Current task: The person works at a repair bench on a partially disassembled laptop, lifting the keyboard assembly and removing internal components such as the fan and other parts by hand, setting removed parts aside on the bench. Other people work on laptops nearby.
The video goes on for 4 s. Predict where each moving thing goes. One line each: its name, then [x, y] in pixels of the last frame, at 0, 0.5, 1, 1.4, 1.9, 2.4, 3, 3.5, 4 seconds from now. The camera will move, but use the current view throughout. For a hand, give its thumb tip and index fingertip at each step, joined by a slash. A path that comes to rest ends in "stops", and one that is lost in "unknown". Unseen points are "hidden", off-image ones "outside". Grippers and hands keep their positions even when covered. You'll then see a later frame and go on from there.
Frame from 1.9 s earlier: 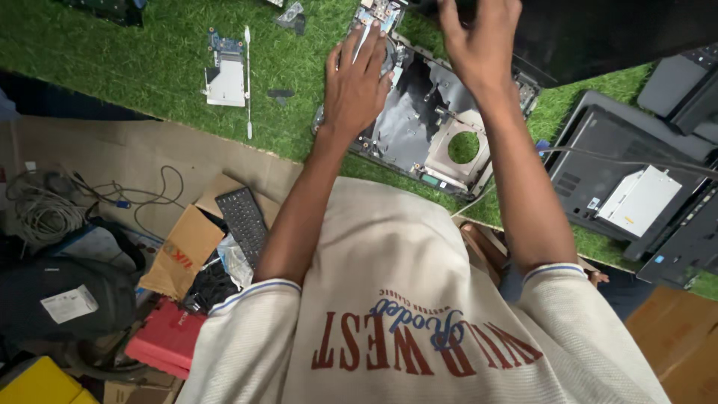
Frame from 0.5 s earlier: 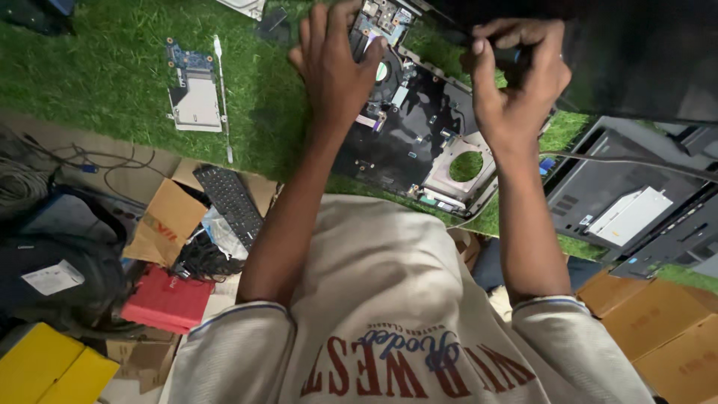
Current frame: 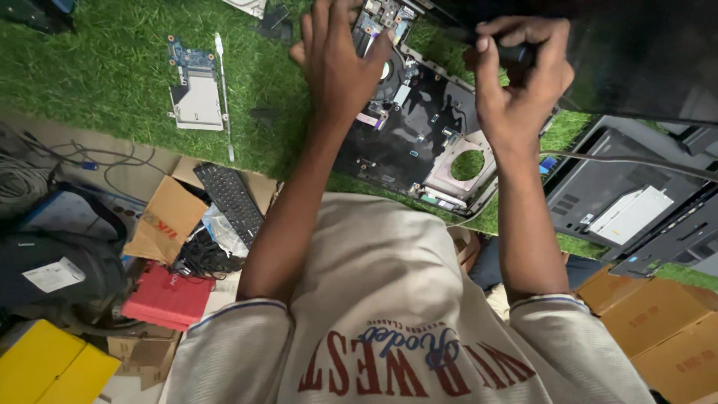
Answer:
dark-handled screwdriver: [505, 50] [506, 56] [495, 26] [505, 14] [506, 11] hidden hidden hidden outside
left hand: [388, 35]/outside [386, 20]/outside outside [372, 1]/outside [375, 7]/outside [379, 4]/outside [381, 5]/outside [379, 1]/outside outside
right hand: [489, 31]/[515, 43] [484, 39]/[509, 47] [479, 11]/[500, 9] [489, 3]/[511, 2] outside [465, 0]/outside outside unknown

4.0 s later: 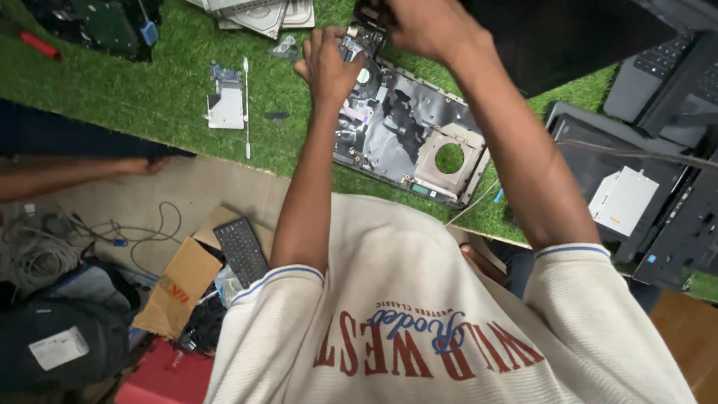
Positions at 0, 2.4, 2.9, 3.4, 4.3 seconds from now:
left hand: [365, 53]/[343, 25] [355, 52]/[333, 24] [355, 50]/[334, 23] [370, 47]/[361, 23] [346, 38]/[325, 11]

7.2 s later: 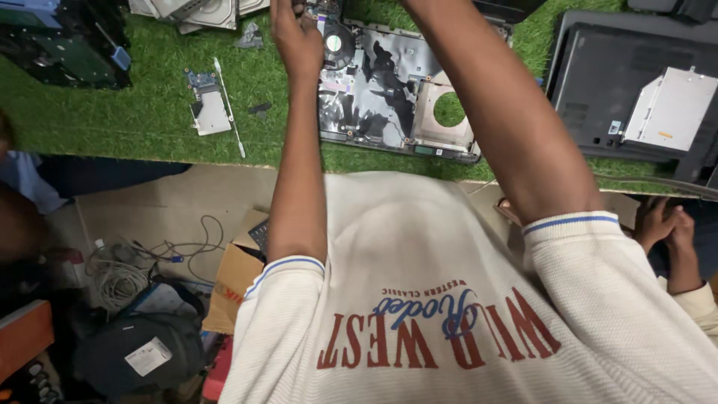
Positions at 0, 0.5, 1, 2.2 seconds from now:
left hand: [306, 7]/outside [336, 3]/outside [326, 4]/outside [241, 142]/[219, 132]

